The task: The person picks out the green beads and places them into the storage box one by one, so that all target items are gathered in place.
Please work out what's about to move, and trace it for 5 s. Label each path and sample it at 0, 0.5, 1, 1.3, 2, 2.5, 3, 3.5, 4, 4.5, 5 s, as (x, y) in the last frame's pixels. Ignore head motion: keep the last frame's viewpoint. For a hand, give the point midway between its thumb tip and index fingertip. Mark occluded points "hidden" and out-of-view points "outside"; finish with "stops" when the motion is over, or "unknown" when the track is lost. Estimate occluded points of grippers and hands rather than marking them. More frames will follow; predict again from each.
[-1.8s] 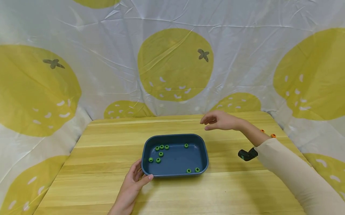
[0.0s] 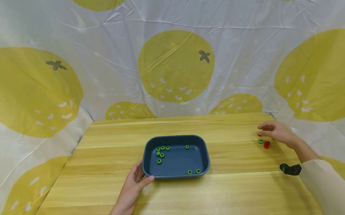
green bead: (260, 142) (260, 142) (260, 141) (260, 141) (256, 132) (244, 130) (231, 129) (219, 126) (213, 126) (200, 125) (184, 127)
right hand: (255, 130) (259, 136) (256, 141) (256, 141) (251, 133) (239, 132) (227, 130) (215, 128) (208, 128) (196, 128) (179, 130)

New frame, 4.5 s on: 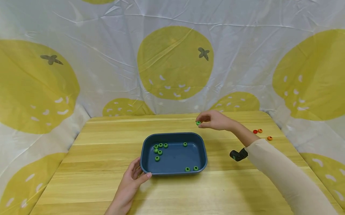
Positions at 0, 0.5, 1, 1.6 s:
green bead: (198, 123) (182, 125) (169, 132) (197, 157)
right hand: (194, 126) (178, 127) (165, 133) (171, 132)

